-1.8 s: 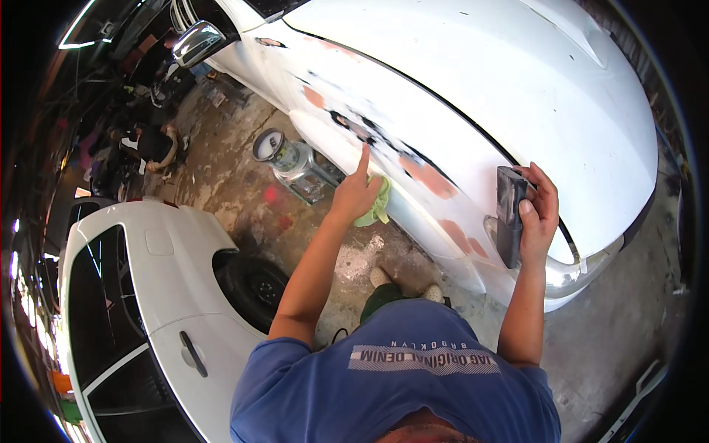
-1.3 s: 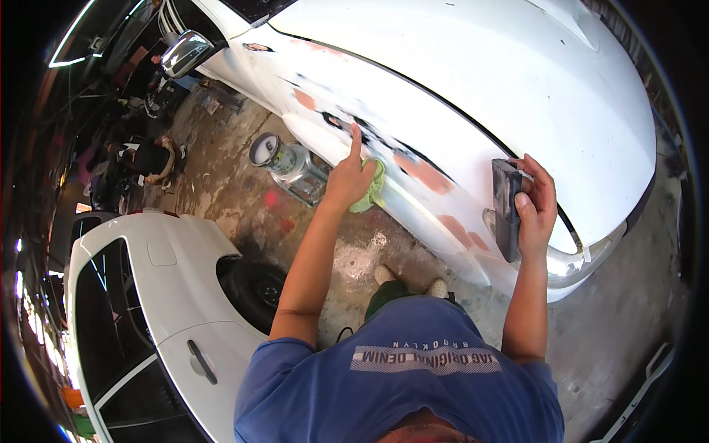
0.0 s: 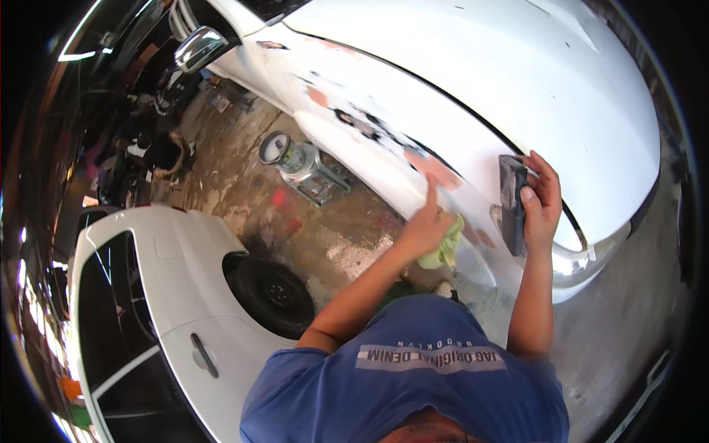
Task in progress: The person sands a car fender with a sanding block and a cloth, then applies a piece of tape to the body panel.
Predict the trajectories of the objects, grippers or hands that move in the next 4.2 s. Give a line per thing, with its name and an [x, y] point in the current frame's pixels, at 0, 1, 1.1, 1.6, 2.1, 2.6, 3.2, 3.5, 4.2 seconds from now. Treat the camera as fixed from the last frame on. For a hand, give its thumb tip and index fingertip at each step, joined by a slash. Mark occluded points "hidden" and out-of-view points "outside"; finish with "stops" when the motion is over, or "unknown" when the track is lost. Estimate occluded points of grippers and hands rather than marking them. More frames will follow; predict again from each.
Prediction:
green cloth: [445, 246] [310, 247] [296, 251] [259, 243] [250, 214] [253, 177] [248, 167] [246, 180] hidden
dark rectangular sanding block: [512, 210] [345, 220] [321, 216] [261, 216] [250, 181] [267, 149] [284, 150] [262, 143] [288, 147]
black sandpaper piece: [512, 182] [337, 199] [312, 198] [249, 210] [238, 181] [254, 146] [251, 146] [251, 158] [280, 144]
left hand: [450, 215]/[425, 176] [302, 226]/[304, 224] [288, 229]/[292, 224] [242, 221]/[248, 224] [235, 187]/[244, 191] [248, 151]/[255, 157] [248, 146]/[254, 154] [248, 157]/[252, 164] [281, 151]/[282, 150]
right hand: [522, 189]/[531, 154] [340, 195]/[332, 197] [312, 198]/[310, 195] [248, 201]/[251, 199] [236, 173]/[241, 171] [253, 143]/[260, 142] [280, 141]/[288, 139] [260, 152]/[260, 140] [283, 148]/[288, 149]

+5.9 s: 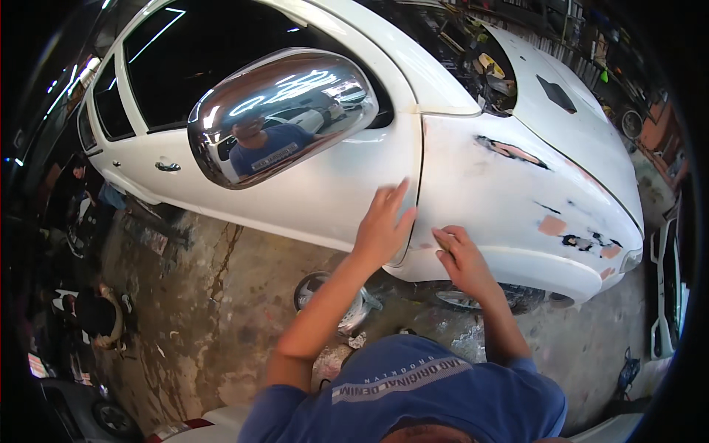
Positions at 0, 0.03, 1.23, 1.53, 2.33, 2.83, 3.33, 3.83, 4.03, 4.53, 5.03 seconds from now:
black sandpaper piece: [443, 241] [447, 240] [459, 187] [451, 144] [440, 132] [450, 128] [453, 130] [452, 143] [457, 129] [456, 156] [435, 205]
left hand: [413, 213]/[404, 182] [420, 202]/[411, 169] [424, 193]/[418, 163] [350, 260]/[358, 253] [294, 307]/[295, 307] [289, 326]/[285, 323] [287, 330]/[284, 327] [289, 331]/[286, 328] [291, 333]/[288, 329] [289, 332]/[286, 329] [296, 316]/[297, 314]
right hand: [436, 258]/[431, 237] [442, 255]/[437, 234] [458, 175]/[454, 169] [441, 139]/[448, 141] [433, 123]/[445, 127] [439, 121]/[450, 125] [440, 123]/[452, 128] [439, 133]/[452, 136] [441, 126]/[456, 130] [441, 135]/[455, 134] [422, 188]/[430, 191]

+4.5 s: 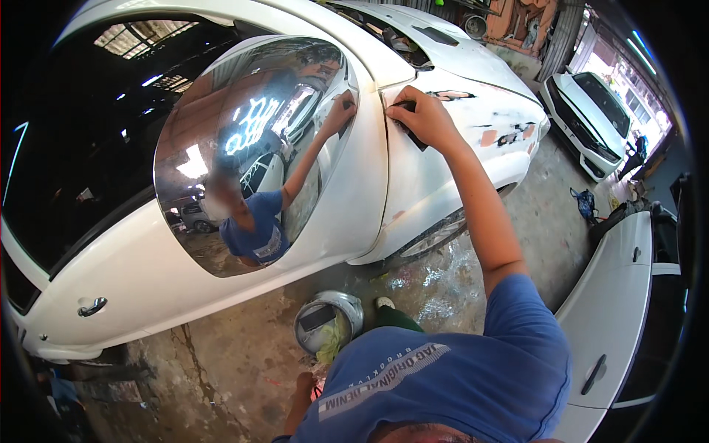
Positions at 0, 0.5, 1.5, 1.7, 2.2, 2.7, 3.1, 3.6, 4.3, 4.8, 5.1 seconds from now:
black sandpaper piece: [410, 122] [412, 172] [333, 318] [322, 324] [327, 315] [333, 314] [338, 314] [344, 313] [378, 217] [380, 212] [384, 214]
left hand: [319, 378]/[313, 377] [315, 360]/[313, 358] [324, 315]/[331, 313] [313, 322]/[320, 323] [335, 324]/[323, 313] [333, 341]/[328, 339] [320, 342]/[316, 341] [348, 315]/[347, 313] [392, 204]/[378, 221] [393, 198]/[380, 215] [396, 200]/[384, 214]
right hand: [391, 109]/[399, 103] [394, 163]/[400, 163] [339, 302]/[339, 294] [336, 335]/[327, 316] [321, 318]/[323, 317] [402, 314]/[402, 309] [428, 240]/[420, 234] [453, 113]/[441, 94] [462, 120]/[442, 92] stops

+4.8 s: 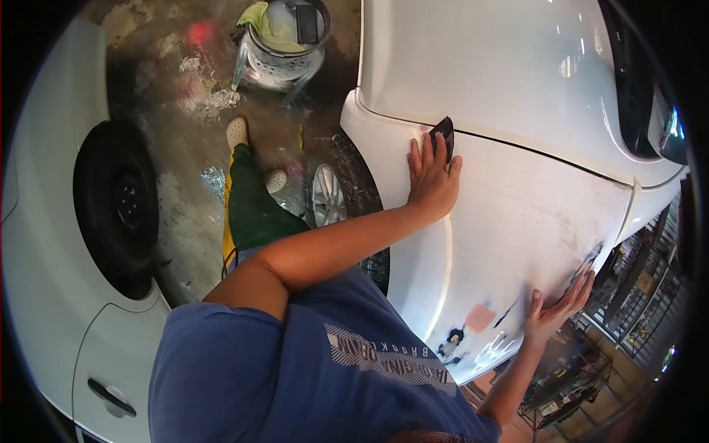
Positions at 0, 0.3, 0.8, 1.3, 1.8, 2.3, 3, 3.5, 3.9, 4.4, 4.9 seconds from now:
black sandpaper piece: [443, 137] [439, 141] [428, 126] [431, 128] [437, 132] [484, 191] [446, 137] [439, 126] [445, 132] [438, 130] [435, 131]
left hand: [459, 160]/[434, 137] [456, 163]/[433, 143] [448, 142]/[426, 126] [447, 141]/[423, 125] [453, 154]/[433, 131] [459, 231]/[485, 183] [175, 213]/[172, 211] [197, 239]/[200, 240] [188, 235]/[191, 235] stops
right hand: [539, 292]/[584, 274] [539, 293]/[586, 277] [539, 294]/[587, 276] [539, 293]/[587, 275] [540, 296]/[587, 282] [511, 187]/[487, 156] [449, 149]/[442, 137] [443, 137]/[438, 134] [446, 140]/[442, 135] [445, 140]/[441, 134] [445, 148]/[442, 136]

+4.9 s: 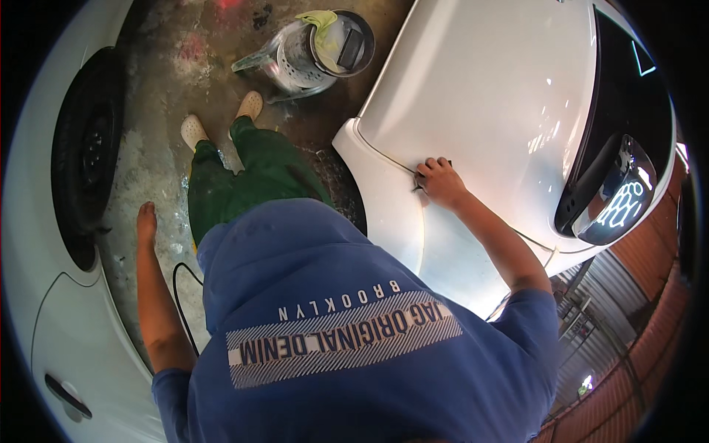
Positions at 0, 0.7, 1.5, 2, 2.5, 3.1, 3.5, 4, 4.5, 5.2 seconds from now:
black sandpaper piece: [422, 179] [426, 186] [424, 181] [421, 178] [420, 179] [444, 183] [408, 193] [401, 175] [394, 199] [398, 223]
left hand: [150, 201]/[150, 201] [154, 201]/[154, 200] [154, 202]/[155, 202] [155, 203]/[156, 204] [151, 198]/[153, 199] [235, 135]/[230, 112] [372, 202]/[412, 192] [398, 155]/[395, 154] [398, 179]/[401, 170] [400, 210]/[399, 202]
right hand: [426, 195]/[426, 184] [429, 194]/[426, 189] [427, 193]/[426, 185] [426, 189]/[427, 185] [426, 189]/[425, 185] [463, 171]/[439, 158] [427, 194]/[417, 172] [405, 199]/[403, 181] [397, 214]/[393, 203] [389, 237]/[405, 215]

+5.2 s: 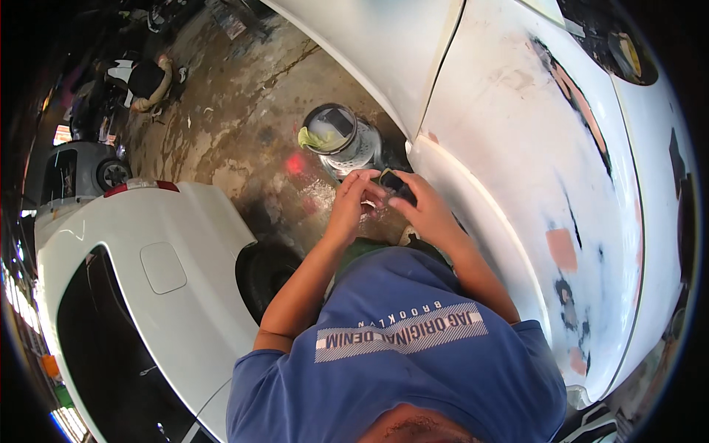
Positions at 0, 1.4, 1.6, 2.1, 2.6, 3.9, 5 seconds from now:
black sandpaper piece: [394, 187] [437, 123] [437, 118] [443, 120] stops
left hand: [373, 182]/[376, 176] [319, 255]/[320, 253] [316, 276]/[317, 275] [305, 298]/[309, 296] [321, 291]/[325, 291] [319, 282]/[324, 282] [321, 281]/[326, 282]
right hand: [393, 205]/[396, 176] [436, 123]/[437, 117] [438, 115]/[440, 113] [441, 119]/[443, 113] [439, 119]/[443, 115] stops

